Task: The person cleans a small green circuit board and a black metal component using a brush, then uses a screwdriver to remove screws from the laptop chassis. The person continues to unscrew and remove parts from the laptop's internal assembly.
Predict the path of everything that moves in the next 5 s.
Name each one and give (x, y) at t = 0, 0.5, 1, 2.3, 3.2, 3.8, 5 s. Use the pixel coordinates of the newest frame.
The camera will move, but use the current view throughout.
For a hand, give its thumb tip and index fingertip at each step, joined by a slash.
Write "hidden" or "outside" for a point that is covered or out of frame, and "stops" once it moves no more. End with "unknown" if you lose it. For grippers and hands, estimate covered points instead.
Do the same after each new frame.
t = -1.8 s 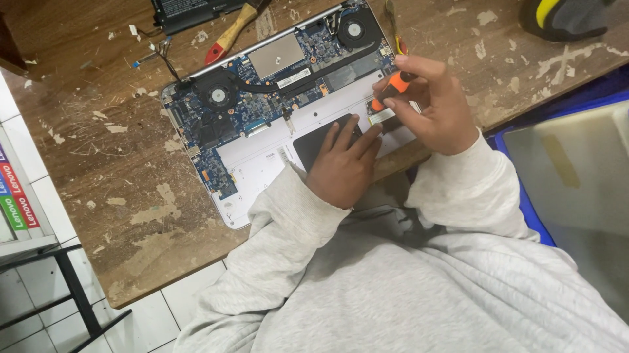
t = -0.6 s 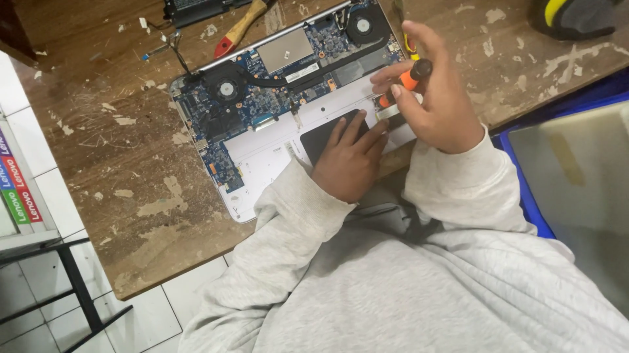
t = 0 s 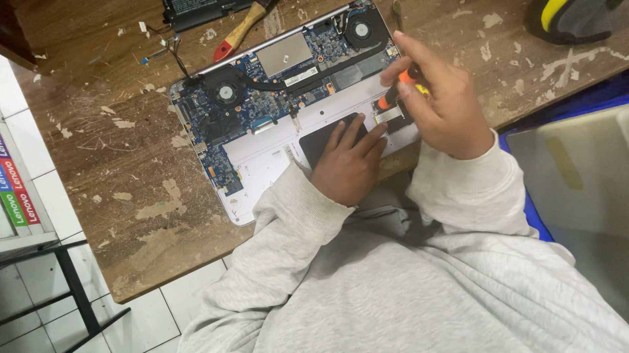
orange and black screwdriver: (397, 89) (403, 86) (403, 86) (431, 79) (390, 135) (374, 142) (454, 57)
left hand: (376, 157)/(383, 144) (379, 157)/(384, 144) (378, 156)/(385, 144) (377, 148)/(383, 135) (354, 130)/(362, 133) (347, 127)/(364, 139) (349, 126)/(363, 127)
right hand: (403, 81)/(395, 39) (417, 64)/(419, 22) (396, 75)/(409, 32) (438, 65)/(465, 19) (374, 134)/(366, 120) (360, 135)/(359, 131) (450, 58)/(439, 56)

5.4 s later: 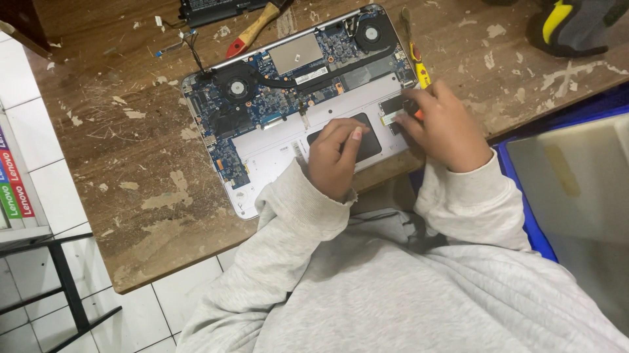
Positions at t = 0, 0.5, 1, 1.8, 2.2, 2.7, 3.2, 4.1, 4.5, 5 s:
orange and black screwdriver: (416, 111) (449, 93) (450, 116) (342, 110) (330, 111) (320, 143) stops
black metal module with green board and white ribbon cable: (397, 113) (409, 109) (385, 122) (270, 90) (254, 53) (243, 51) (235, 57) (288, 75) (293, 90) (299, 96)
wooden brush with red-tipped handle: (257, 26) (257, 26) (257, 26) (257, 26) (257, 26) (257, 26) (287, 58) (338, 110) (351, 105) (351, 98)
left hand: (357, 127)/(367, 129) (359, 127)/(367, 129) (367, 140)/(366, 140) (263, 112)/(270, 111) (254, 76)/(254, 85) (238, 71)/(229, 64) (235, 76)/(224, 62) (277, 91)/(277, 73) (287, 96)/(288, 77) (293, 98)/(295, 80)
right hand: (405, 120)/(405, 94) (435, 93)/(431, 87) (408, 99)/(403, 93) (330, 138)/(317, 136) (329, 144)/(307, 132) (287, 56)/(273, 19) (268, 46)/(262, 35) (341, 115)/(335, 110) (344, 106)/(338, 96) (350, 102)/(345, 96)

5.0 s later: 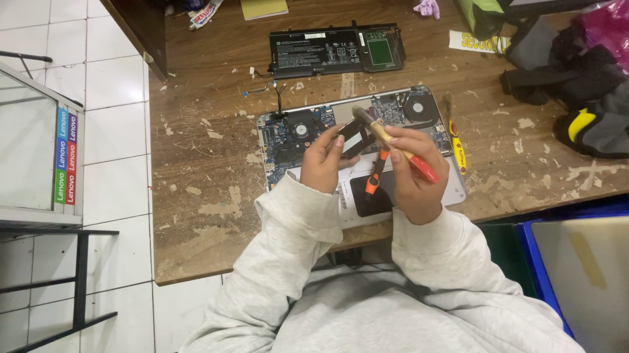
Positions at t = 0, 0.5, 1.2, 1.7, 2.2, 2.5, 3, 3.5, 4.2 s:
wooden brush with red-tipped handle: (395, 145) (398, 151) (394, 173) (367, 183) (397, 160) (408, 157) (437, 156) (413, 143) (394, 157)
left hand: (340, 140)/(344, 127) (332, 137)/(338, 123) (327, 139)/(333, 128) (327, 136)/(337, 127) stops
right hand: (394, 148)/(390, 144) (401, 152)/(398, 148) (394, 176)/(389, 172) (364, 195)/(358, 188) (390, 172)/(386, 163) (402, 164)/(402, 157) (448, 159)/(446, 153) (417, 143)/(426, 141) (394, 166)/(396, 163)

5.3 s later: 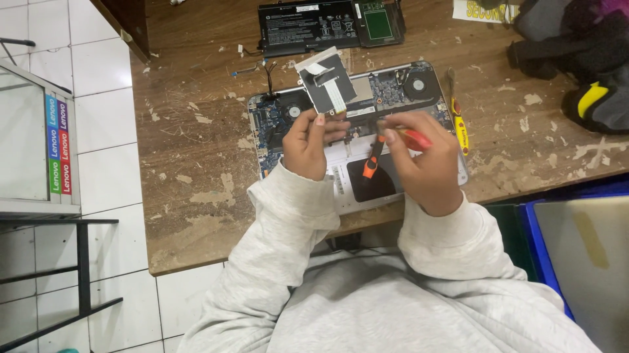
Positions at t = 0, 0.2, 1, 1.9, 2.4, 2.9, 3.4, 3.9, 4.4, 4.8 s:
black metal module with green board and white ribbon cable: (327, 83) (332, 87) (344, 96) (367, 104) (351, 105) (347, 105) (352, 106) (352, 104) (350, 105) (356, 104)
wooden brush with red-tipped handle: (406, 134) (376, 140) (372, 151) (405, 121) (435, 125) (444, 149) (390, 161) (400, 145) (392, 139) (389, 143)
left hand: (321, 117)/(333, 113) (322, 119)/(334, 115) (325, 125)/(340, 125) (347, 131)/(335, 102) (328, 122)/(331, 117) (330, 125)/(328, 116) (334, 125)/(334, 117) (334, 123)/(334, 115) stops
right hand: (389, 129)/(386, 121) (358, 131)/(361, 109) (354, 128)/(347, 114) (402, 90)/(392, 88) (443, 110)/(436, 93) (450, 151)/(445, 129) (382, 175)/(376, 159) (396, 161)/(389, 145) (388, 153)/(382, 137) (386, 155)/(379, 142)

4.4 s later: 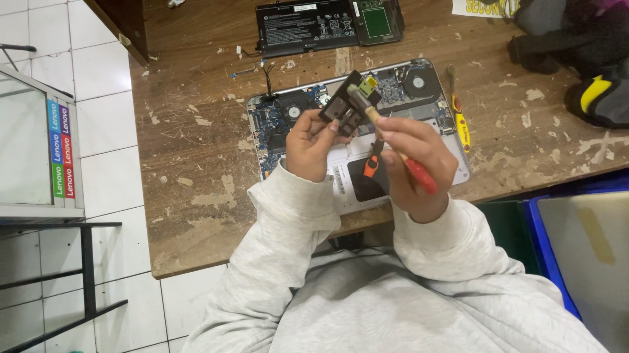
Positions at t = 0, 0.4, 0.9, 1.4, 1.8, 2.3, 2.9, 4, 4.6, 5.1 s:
black metal module with green board and white ribbon cable: (350, 104) (356, 103) (346, 98) (346, 100) (350, 101) (342, 100) (346, 105) (347, 112) (352, 114) (351, 120)
wooden brush with red-tipped handle: (391, 138) (388, 142) (379, 157) (392, 155) (408, 132) (408, 132) (423, 139) (375, 151) (401, 146) (382, 160)
right hand: (388, 152)/(381, 136) (386, 154)/(378, 141) (371, 168)/(366, 158) (390, 162)/(384, 153) (409, 134)/(404, 125) (402, 125)/(407, 126) (412, 134)/(417, 133) (364, 154)/(355, 151) (394, 149)/(388, 147) (372, 165)/(366, 164)

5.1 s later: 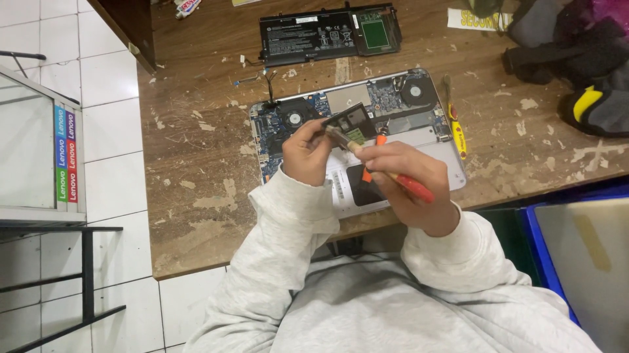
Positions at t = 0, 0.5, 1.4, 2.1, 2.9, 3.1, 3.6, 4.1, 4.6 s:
black metal module with green board and white ribbon cable: (350, 127) (344, 119) (339, 129) (334, 143) (329, 137) (331, 138) (330, 132) (328, 121) (381, 14)
wooden brush with red-tipped handle: (379, 165) (388, 156) (382, 137) (406, 157) (401, 163) (399, 171) (367, 159) (370, 139) (410, 39)
left hand: (334, 132)/(334, 122) (328, 128)/(323, 117) (309, 126)/(342, 105) (311, 144)/(349, 112) (303, 139)/(339, 109) (307, 139)/(343, 109) (307, 129)/(336, 102) (306, 118)/(330, 95) (325, 116)/(335, 106)
right hand: (370, 170)/(364, 169) (376, 154)/(372, 153) (369, 142)/(363, 135) (408, 167)/(400, 153) (401, 175)/(392, 163) (397, 178)/(387, 169) (354, 170)/(343, 162) (349, 139)/(334, 116) (388, 36)/(392, 29)

